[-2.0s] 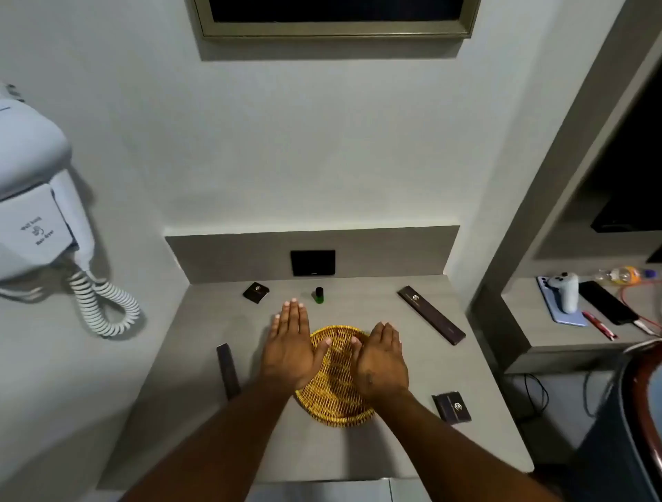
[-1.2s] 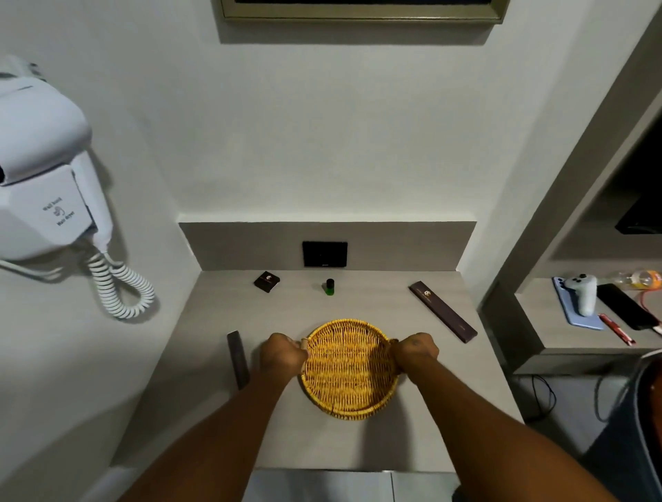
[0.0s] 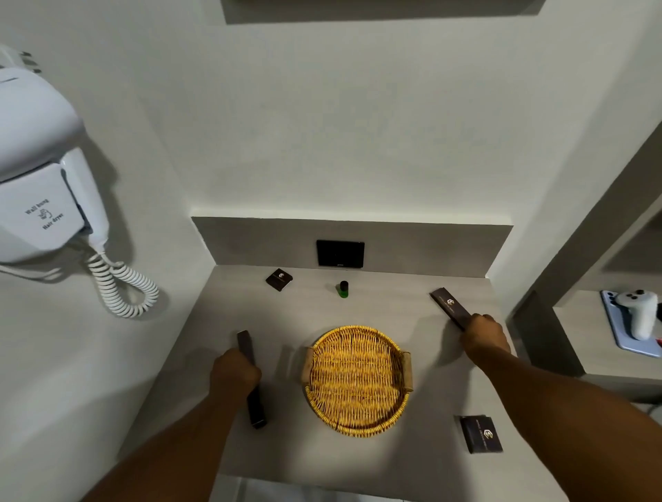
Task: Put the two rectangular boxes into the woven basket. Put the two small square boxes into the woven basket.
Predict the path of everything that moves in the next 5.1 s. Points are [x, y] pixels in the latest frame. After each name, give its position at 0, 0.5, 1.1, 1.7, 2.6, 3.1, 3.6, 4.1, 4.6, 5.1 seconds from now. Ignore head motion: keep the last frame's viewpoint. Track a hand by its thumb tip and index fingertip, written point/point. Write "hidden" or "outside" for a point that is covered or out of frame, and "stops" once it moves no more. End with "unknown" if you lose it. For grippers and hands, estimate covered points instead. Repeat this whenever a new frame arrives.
long dark brown rectangular box: [251, 378] [252, 376] [314, 308] [325, 356] [331, 354] [329, 359] [327, 358] [327, 357] stops
long dark brown rectangular box: [461, 319] [458, 323] [417, 303] [381, 353] [382, 358] stops
left hand: [253, 375]/[242, 371] [258, 374]/[247, 370] [323, 309]/[314, 305] [330, 349]/[328, 343] [329, 348]/[337, 338] [330, 353]/[335, 345] [333, 357]/[336, 350] [333, 370]/[332, 353] [335, 373]/[331, 355] [290, 303]/[281, 292]
right hand: [467, 331]/[472, 326] [461, 336]/[466, 333] [402, 318]/[419, 309] [372, 356]/[381, 342] [375, 364]/[388, 346] [374, 364]/[391, 347] [376, 363]/[388, 346] [374, 368]/[386, 349] [374, 367]/[387, 349] [446, 366]/[453, 358]

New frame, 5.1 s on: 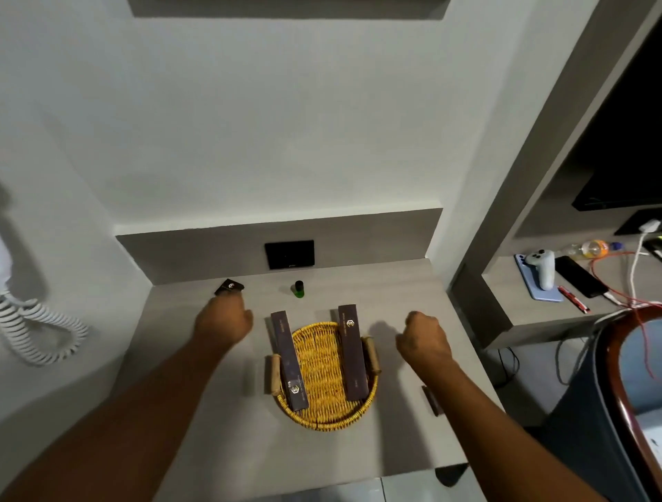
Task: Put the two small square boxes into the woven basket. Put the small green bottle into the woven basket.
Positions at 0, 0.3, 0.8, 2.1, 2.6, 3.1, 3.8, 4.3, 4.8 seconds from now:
small dark square box: [229, 289] [230, 289] [234, 285] [335, 356] hidden hidden [331, 394] stops
small dark square box: [435, 400] [437, 403] [436, 401] [348, 287] [317, 350] [313, 355] [328, 352] stops
left hand: [247, 313]/[235, 303] [244, 313]/[229, 293] [245, 302]/[237, 287] [322, 367]/[335, 363] [323, 392]/[332, 387] [320, 398]/[325, 394] [320, 353]/[317, 349] [297, 285]/[297, 270] [297, 285]/[298, 283]
right hand: [406, 344]/[411, 335] [435, 397]/[440, 383] [439, 403]/[441, 388] [348, 302]/[344, 273] [321, 350]/[311, 339] [318, 355]/[315, 353] [332, 327]/[332, 318] [383, 357]/[388, 331] [382, 359]/[387, 335]

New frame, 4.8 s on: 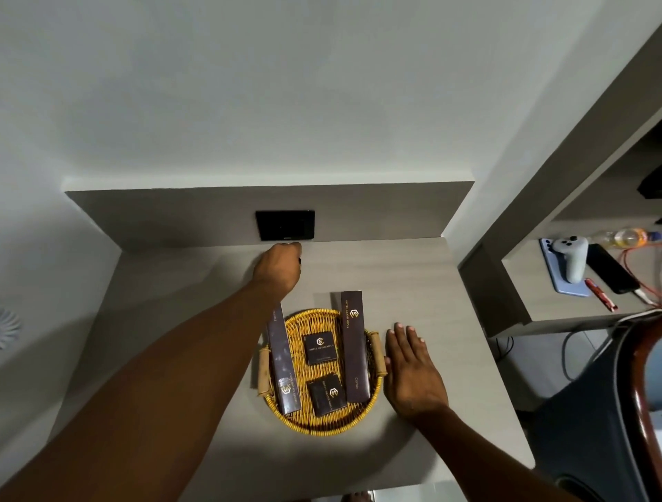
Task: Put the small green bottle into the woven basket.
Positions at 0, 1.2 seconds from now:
small green bottle with black cap: [299, 263] [317, 318]
left hand: [292, 263]/[294, 261] [320, 321]/[323, 308]

